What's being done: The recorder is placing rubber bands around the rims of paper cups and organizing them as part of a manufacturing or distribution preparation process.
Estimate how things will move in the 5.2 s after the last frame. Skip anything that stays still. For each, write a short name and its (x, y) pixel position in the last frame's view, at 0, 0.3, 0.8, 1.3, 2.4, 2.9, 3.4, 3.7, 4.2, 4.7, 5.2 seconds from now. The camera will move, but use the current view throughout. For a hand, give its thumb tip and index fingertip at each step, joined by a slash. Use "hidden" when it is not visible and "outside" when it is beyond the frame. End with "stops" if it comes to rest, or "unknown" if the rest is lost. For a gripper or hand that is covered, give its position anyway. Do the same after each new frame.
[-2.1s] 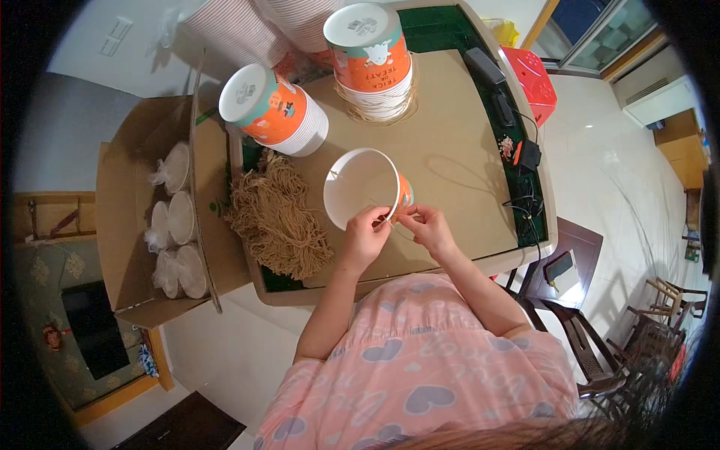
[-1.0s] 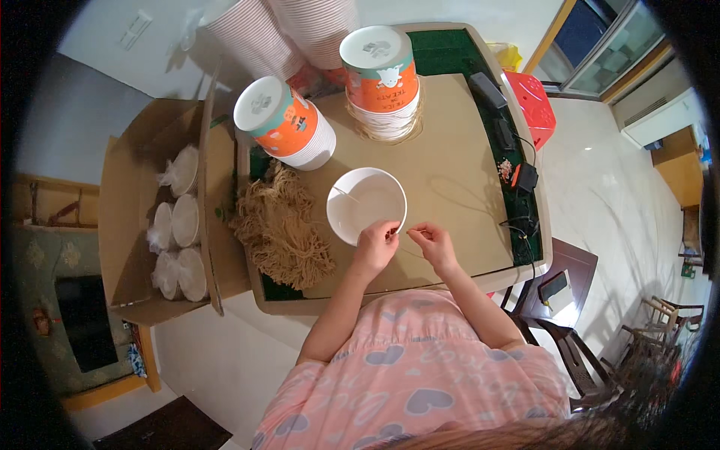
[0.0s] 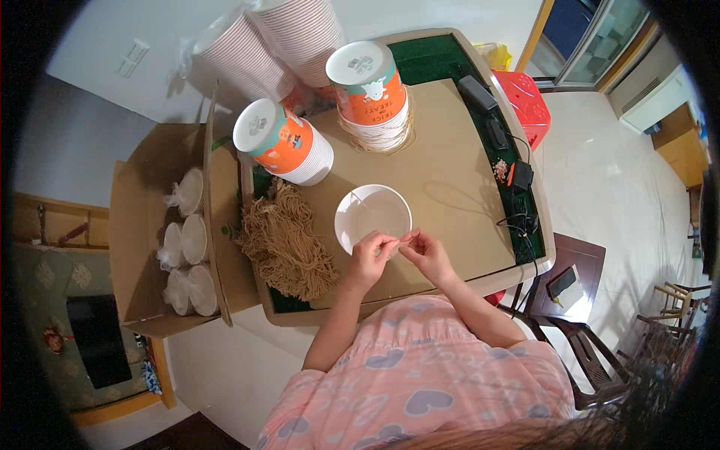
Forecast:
piece of brown twine: (399, 241) (399, 242) (399, 241) (400, 243) (388, 242) (389, 242) (399, 240) (400, 239) (393, 239) (392, 241) (420, 239)
left hand: (394, 243)/(393, 241) (393, 241)/(390, 245) (394, 245)/(391, 246) (395, 247)/(393, 243) (381, 249)/(386, 228) (385, 248)/(392, 224) (394, 238)/(397, 225) (394, 240)/(392, 238) (387, 240)/(385, 240) (386, 243)/(383, 242) (417, 242)/(415, 240)
right hand: (401, 248)/(403, 243) (402, 246)/(404, 244) (404, 243)/(403, 245) (403, 245)/(403, 245) (397, 243)/(399, 241) (394, 244)/(398, 241) (401, 241)/(404, 238) (403, 240)/(404, 236) (415, 300)/(398, 302) (424, 276)/(403, 267) (461, 229)/(446, 210)

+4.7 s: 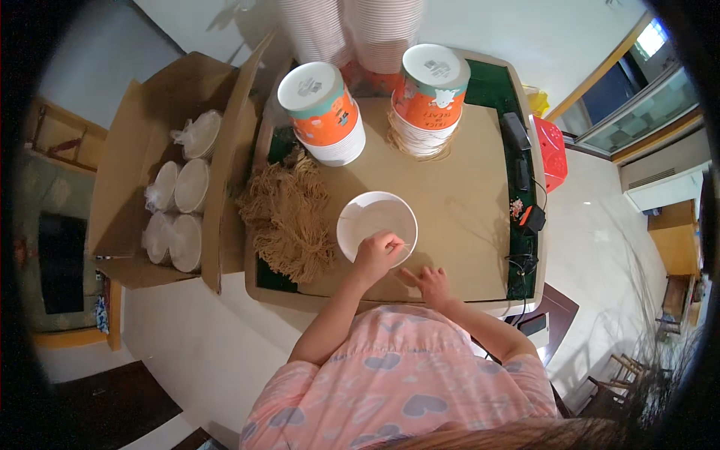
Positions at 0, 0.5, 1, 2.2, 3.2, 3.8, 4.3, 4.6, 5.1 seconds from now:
orange printed paper bucket: (377, 225) (377, 225) (377, 225) (377, 225) (377, 225) (399, 224) (406, 216) (413, 216) (413, 211)
piece of brown twine: (407, 246) (434, 252) (433, 252) (426, 255) (421, 257) (416, 248) (420, 241) (432, 229) (441, 231)
left hand: (401, 247)/(398, 245) (431, 255)/(429, 252) (427, 254)/(426, 252) (422, 255)/(420, 252) (418, 256)/(417, 253) (412, 248)/(410, 245) (415, 244)/(413, 240) (392, 230)/(390, 221) (439, 236)/(440, 229)
right hand: (418, 287)/(402, 273) (465, 252)/(458, 231) (462, 228)/(463, 209) (471, 244)/(483, 224) (478, 225)/(494, 210) (465, 228)/(464, 223) (427, 240)/(427, 237) (434, 232)/(433, 229) (443, 228)/(439, 227)

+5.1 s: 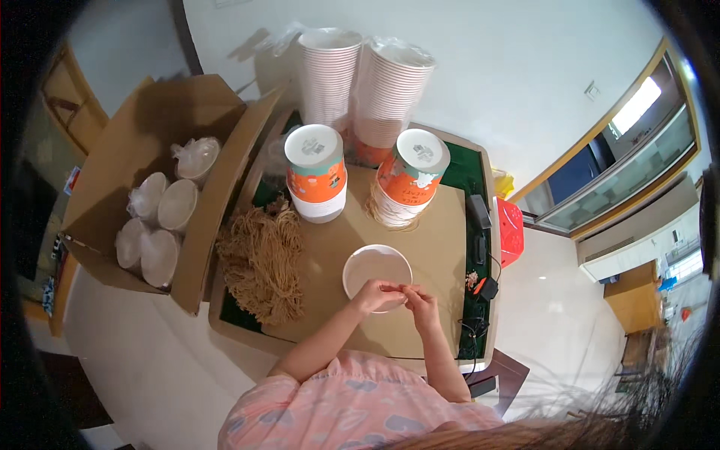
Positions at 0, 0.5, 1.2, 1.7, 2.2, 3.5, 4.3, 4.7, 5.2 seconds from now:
orange printed paper bucket: (377, 274) (376, 273) (372, 279) (374, 277) (373, 278) (372, 278) (374, 286) (368, 294) (366, 298)
piece of brown twine: (404, 292) (400, 291) (398, 293) (398, 295) (397, 294) (390, 298) stops
left hand: (402, 296)/(403, 291) (396, 295)/(394, 292) (395, 299)/(391, 295) (392, 302)/(392, 301) (392, 289)/(392, 294) (381, 294)/(382, 292) (382, 296)/(383, 295) (382, 297)/(382, 296) (380, 293)/(376, 293)
right hand: (406, 290)/(402, 289) (406, 288)/(408, 288) (403, 291)/(404, 289) (401, 292)/(402, 291) (400, 296)/(402, 295) (395, 302)/(397, 298) stops

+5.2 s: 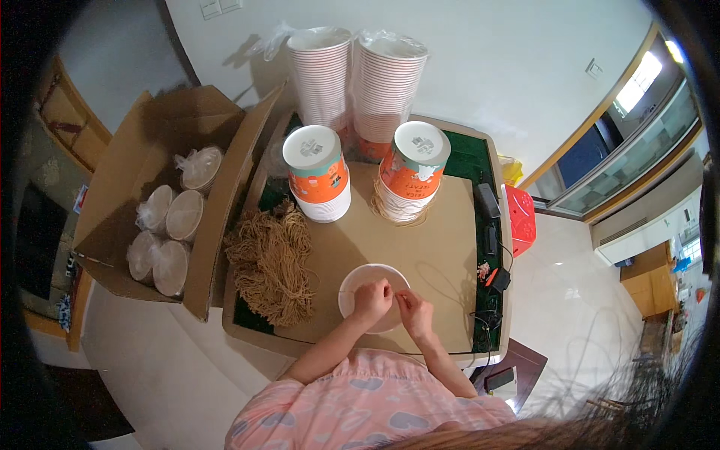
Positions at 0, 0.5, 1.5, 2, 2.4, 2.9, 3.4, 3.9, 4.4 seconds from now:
orange printed paper bucket: (375, 296) (378, 291) (380, 302) (381, 292) (414, 258) (424, 132) (417, 158) stops
piece of brown twine: (395, 292) (402, 296) (405, 304) hidden hidden hidden hidden hidden hidden
left hand: (389, 290)/(385, 290) (396, 299)/(395, 298) (398, 306)/(397, 307) (351, 265)/(349, 265) (374, 229)/(370, 234) (386, 139)/(384, 139) (365, 226)/(366, 209) (290, 194)/(289, 194) (284, 183)/(285, 182)
right hand: (399, 297)/(401, 295) (409, 298)/(410, 294) (412, 301)/(414, 295) (410, 269)/(411, 269) (453, 240)/(440, 244) (455, 148)/(455, 133) (428, 226)/(432, 218) (359, 186)/(356, 186) (352, 172)/(351, 174)

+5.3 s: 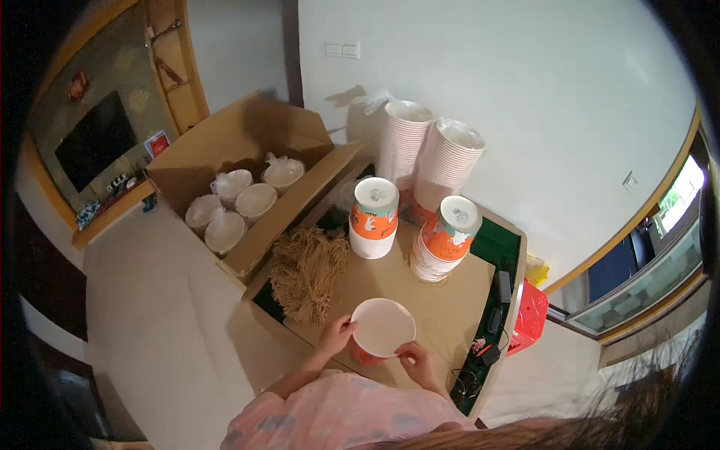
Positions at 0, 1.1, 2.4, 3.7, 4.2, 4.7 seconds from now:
orange printed paper bucket: (381, 331) (389, 314) (393, 316) (377, 296) (372, 304) (371, 304)
piece of brown twine: hidden hidden (392, 347) (375, 336) (364, 343) (363, 343)
left hand: (356, 323)/(356, 319) (331, 256)/(326, 257) (337, 348)/(337, 348) (379, 301)/(384, 297) (386, 304)/(387, 303) (390, 303)/(385, 303)
right hand: (401, 357)/(398, 354) (396, 329)/(391, 326) (472, 328)/(461, 328) (392, 308)/(389, 308) stops

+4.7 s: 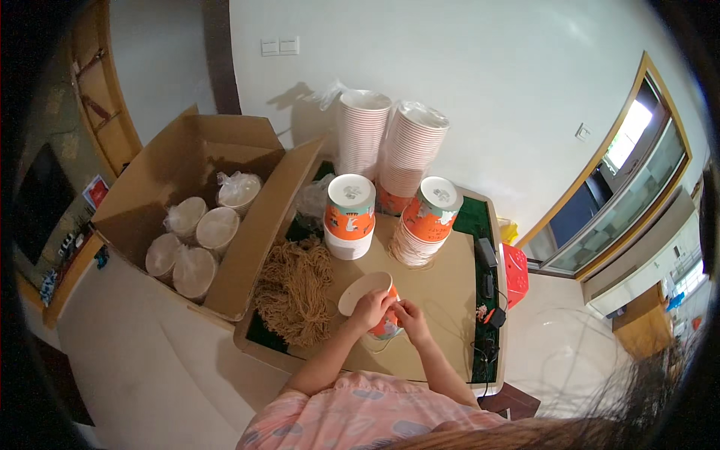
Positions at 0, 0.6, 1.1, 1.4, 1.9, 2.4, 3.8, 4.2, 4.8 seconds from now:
orange printed paper bucket: (371, 305) (373, 304) (381, 307) (382, 307) (380, 306) (382, 308) (376, 298) stops
piece of brown twine: (379, 346) (381, 346) (380, 347) (380, 348) (384, 345) (384, 345) (390, 340) stops

